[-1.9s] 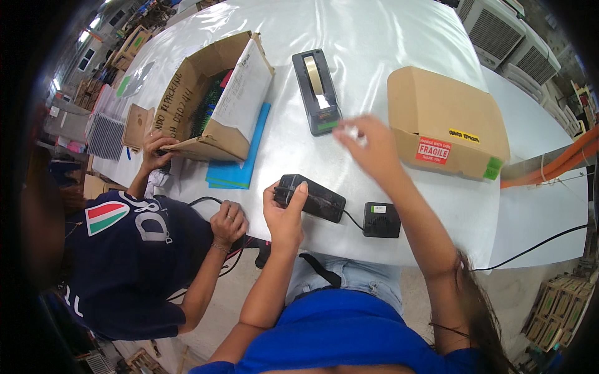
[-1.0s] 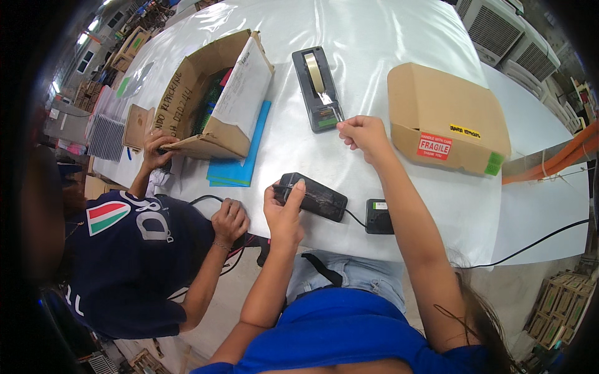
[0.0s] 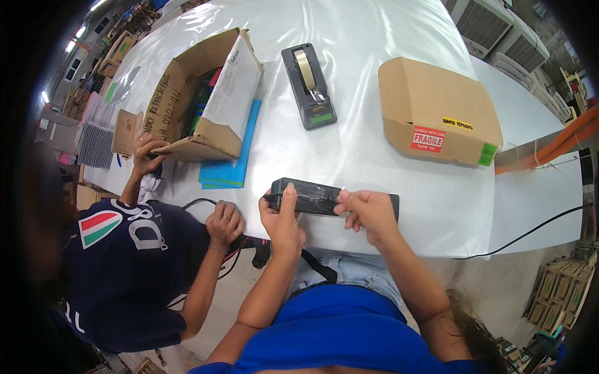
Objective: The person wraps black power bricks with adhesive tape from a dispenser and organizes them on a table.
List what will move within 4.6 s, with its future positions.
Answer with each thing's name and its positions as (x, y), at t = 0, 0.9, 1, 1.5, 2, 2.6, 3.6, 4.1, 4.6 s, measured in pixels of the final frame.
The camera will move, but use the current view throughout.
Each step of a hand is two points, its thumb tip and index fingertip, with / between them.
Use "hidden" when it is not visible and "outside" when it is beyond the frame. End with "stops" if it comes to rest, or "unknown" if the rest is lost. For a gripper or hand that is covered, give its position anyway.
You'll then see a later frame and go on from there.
black power brick: (308, 196) (302, 202) (303, 204) (307, 203) (301, 210) (302, 213) (304, 201) (300, 201) (297, 200)
clear tape strip: (329, 194) (316, 202) (316, 202) hidden hidden hidden hidden hidden hidden
clear tape strip: hidden hidden hidden hidden hidden (318, 88) (328, 158) (301, 203) (314, 207)
left hand: (290, 188)/(279, 186) (283, 194)/(275, 188) (284, 195)/(276, 189) (301, 195)/(283, 187) (315, 200)/(288, 191) (310, 203)/(287, 196) (288, 196)/(279, 184) (286, 190)/(280, 181) (307, 192)/(285, 183)
right hand: (342, 190)/(340, 200) (327, 218)/(333, 201) (327, 220)/(334, 197) (333, 224)/(333, 192) (330, 113)/(340, 86) (316, 82)/(319, 90) (330, 154)/(332, 154) (306, 201)/(313, 204) (316, 206)/(327, 202)

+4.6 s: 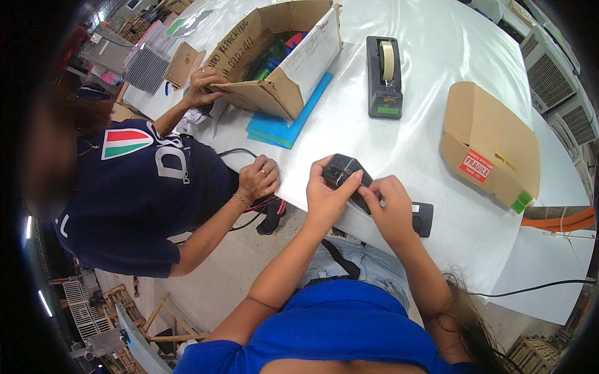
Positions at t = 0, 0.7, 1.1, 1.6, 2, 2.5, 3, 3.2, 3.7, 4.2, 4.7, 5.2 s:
black power brick: (348, 178) (355, 178) (359, 185) (383, 172) stops
square black device with fan vent: (421, 219) (421, 219) (412, 220) (408, 222) (394, 228) (390, 233) (398, 233) (398, 233) (398, 233) (393, 237) (381, 246) (379, 247)
black cable with plug: (238, 151) (238, 151) (238, 151) (238, 151) (238, 151) (238, 151) (256, 144) (301, 212) (343, 292) (350, 297) (337, 293) (336, 293)
left hand: (358, 174)/(338, 159) (367, 177)/(345, 156) (373, 192)/(348, 161) (391, 194)/(386, 152) (386, 195)/(385, 137) (302, 157)/(285, 140) (278, 172)/(279, 165) (294, 245)/(301, 244) (351, 251)/(384, 232) (372, 239)/(414, 232) (363, 244)/(402, 247) (361, 236)/(400, 251)
right hand: (362, 191)/(373, 191) (373, 196)/(376, 190) (409, 236)/(422, 187) (402, 240)/(424, 209) (378, 249)/(416, 215) (361, 235)/(377, 210) (298, 214)/(299, 203) (315, 227)/(308, 215) (376, 273)/(363, 265) (385, 276)/(378, 270) (378, 264)/(376, 262) (380, 268)/(382, 268)

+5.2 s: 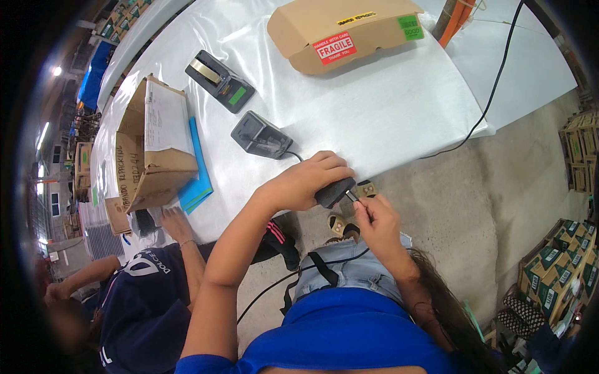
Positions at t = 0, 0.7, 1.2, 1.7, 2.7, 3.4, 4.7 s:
black power brick: (261, 137) (261, 137) (261, 137) (261, 137) (261, 137) (273, 128) (289, 104)
square black device with fan vent: (334, 191) (332, 185) (335, 176) (332, 179) (307, 196) (306, 191) (284, 175)
black cable with plug: (337, 262) (333, 260) (298, 269) (302, 268) (320, 259) (310, 275) (287, 248)
left hand: (314, 198)/(354, 175) (316, 196)/(346, 168) outside outside (288, 209)/(294, 201) (286, 204)/(292, 195) (281, 191)/(268, 182)
right hand: (359, 205)/(360, 203) (353, 201)/(352, 196) (352, 192)/(363, 175) (346, 188)/(351, 169) (330, 211)/(333, 193) (305, 144)/(275, 115) (310, 194)/(301, 146)

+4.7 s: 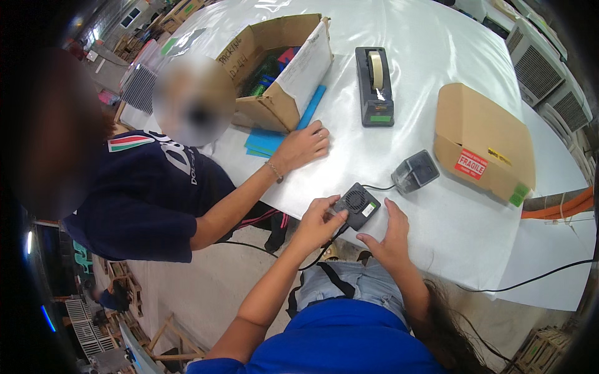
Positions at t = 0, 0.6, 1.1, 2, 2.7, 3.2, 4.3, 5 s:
square black device with fan vent: (357, 206) (360, 212) (361, 215) (363, 220) (365, 222) (365, 220) (370, 219) (372, 221)
black cable with plug: (316, 261) (284, 267) (290, 274) (296, 278) (295, 279) stops
left hand: (345, 215)/(338, 196) (350, 238)/(341, 224) (351, 239)/(344, 229) (355, 243)/(348, 233) (354, 245)/(352, 236) (358, 244)/(351, 235) (361, 243)/(356, 240) (365, 245)/(358, 236)
right hand: (362, 236)/(388, 201) (359, 237)/(381, 202) (357, 243)/(379, 203) (359, 249)/(383, 206) (362, 245)/(380, 209) (361, 245)/(380, 206) (368, 240)/(383, 204) (370, 244)/(389, 205)

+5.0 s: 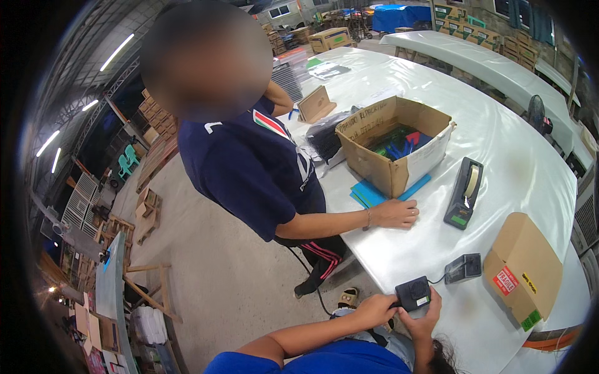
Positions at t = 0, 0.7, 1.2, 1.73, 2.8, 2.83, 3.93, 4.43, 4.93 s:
black cable with plug: (326, 309) (375, 312) (359, 325) (372, 325) (358, 321) (358, 320) (365, 322) (365, 322) (398, 322)
left hand: (397, 309)/(395, 301) (397, 294)/(398, 288) (408, 274)/(423, 289) (416, 277)/(431, 287) (423, 278)/(433, 302) stops
right hand: (401, 310)/(432, 287) (401, 312)/(434, 287) (404, 315)/(437, 292) (394, 313)/(402, 315) (401, 316)/(407, 319) (401, 315)/(407, 319) (401, 315)/(404, 319) (400, 315)/(410, 317) (401, 316)/(406, 320)

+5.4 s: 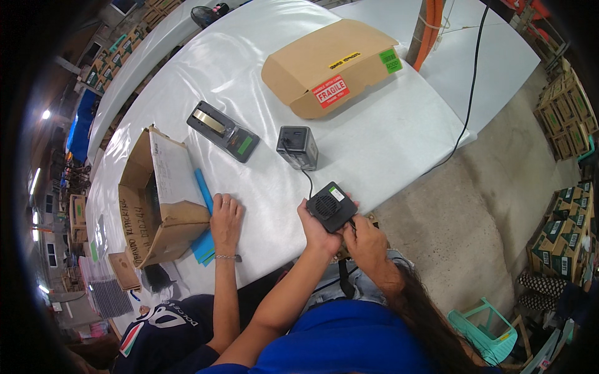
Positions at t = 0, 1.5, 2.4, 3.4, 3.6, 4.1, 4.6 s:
black cable with plug: (354, 227) (356, 266) (334, 281) (338, 284) (340, 284) (355, 227) (354, 269)
right hand: (347, 226)/(354, 221) (352, 230)/(360, 204) (345, 229)/(350, 224) (336, 226)/(345, 226) (340, 227)/(347, 227) (347, 230)/(354, 219) (352, 230)/(359, 206)

